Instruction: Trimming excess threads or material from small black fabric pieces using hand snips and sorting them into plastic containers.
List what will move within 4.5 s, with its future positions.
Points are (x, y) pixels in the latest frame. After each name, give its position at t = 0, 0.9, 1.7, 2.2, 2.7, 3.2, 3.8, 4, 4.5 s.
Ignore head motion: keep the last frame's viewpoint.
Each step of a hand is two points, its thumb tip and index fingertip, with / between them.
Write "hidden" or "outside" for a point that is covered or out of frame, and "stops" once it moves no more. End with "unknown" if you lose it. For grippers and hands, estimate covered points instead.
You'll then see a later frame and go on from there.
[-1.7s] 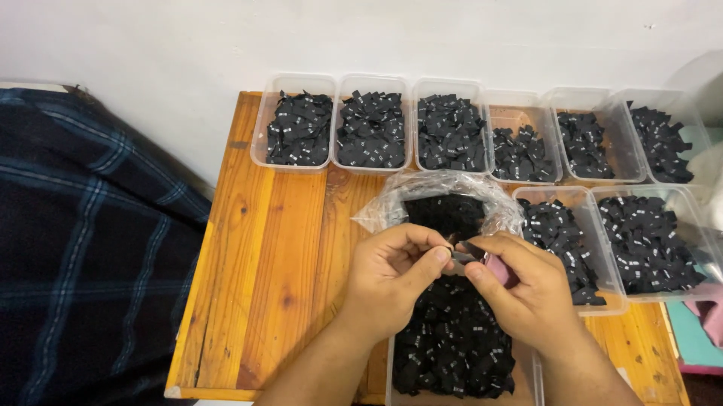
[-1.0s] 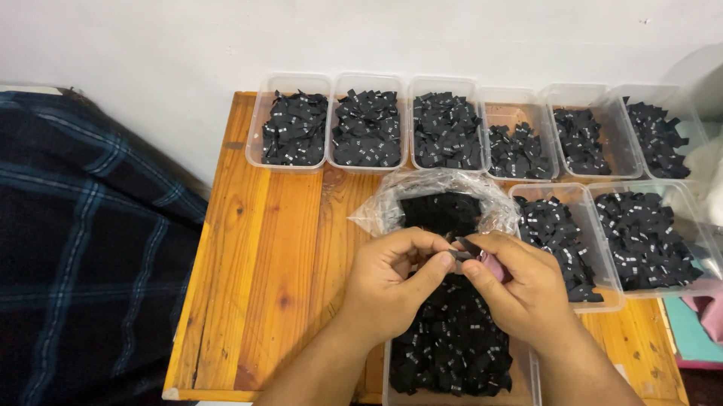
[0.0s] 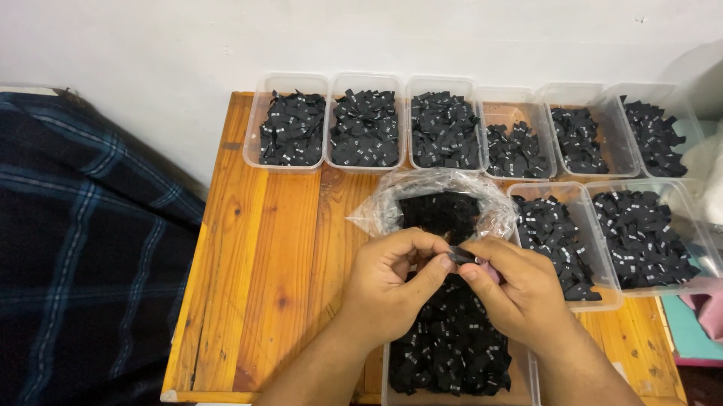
pink-handled thread snips: (483, 266) (496, 256) (482, 266) (483, 267) (483, 265) (487, 263) (484, 264) (484, 264) (492, 261)
small black fabric label: (452, 257) (443, 245) stops
left hand: (451, 258)/(455, 259) (439, 246)/(445, 237) (434, 245)/(430, 227) stops
right hand: (466, 268)/(458, 254) (486, 259)/(468, 239) (463, 270)/(457, 243) (463, 270)/(458, 242) (463, 270)/(458, 242) (469, 263)/(464, 239) (466, 267)/(460, 241) (464, 266)/(458, 241) (471, 260)/(467, 237)

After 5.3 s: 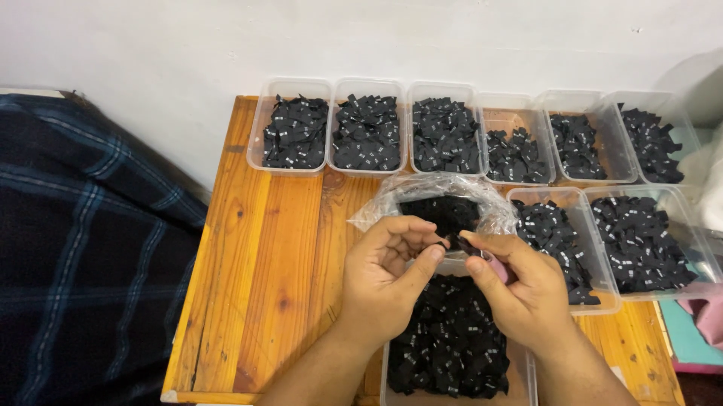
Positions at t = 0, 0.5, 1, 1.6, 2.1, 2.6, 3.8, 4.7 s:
pink-handled thread snips: (491, 263) (503, 279) (511, 280) (539, 268) (547, 253) (620, 227) (535, 252) (539, 258)
small black fabric label: (443, 248) (459, 263) (467, 280) (486, 263) (497, 259) hidden hidden hidden
left hand: (440, 250)/(436, 232) (460, 268)/(452, 239) (478, 287)/(469, 258) (449, 259)/(455, 255) (464, 269)/(463, 277) (441, 269)/(457, 254) (428, 298)/(437, 293) (473, 370)/(461, 350)
right hand: (473, 263)/(469, 237) (467, 275)/(466, 257) (483, 273)/(480, 281) (509, 257)/(502, 264) (519, 248)/(512, 259) (593, 224)/(616, 252) (511, 249)/(528, 238) (511, 251)/(525, 243)

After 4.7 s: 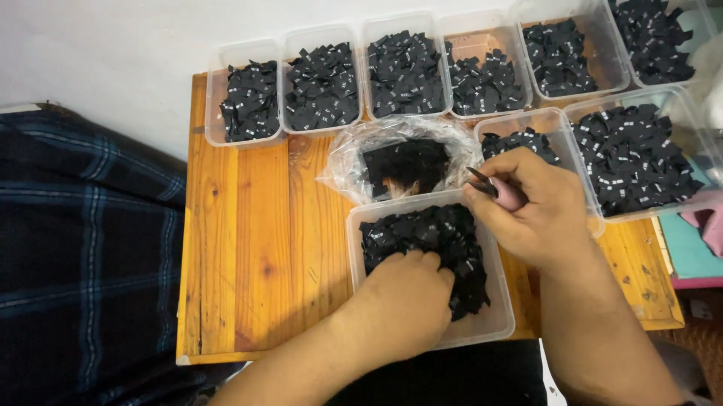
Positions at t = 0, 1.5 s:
pink-handled thread snips: (500, 192) (528, 199)
left hand: (450, 310)/(438, 293) (396, 266)/(411, 253)
right hand: (471, 189)/(484, 178) (535, 183)/(500, 182)

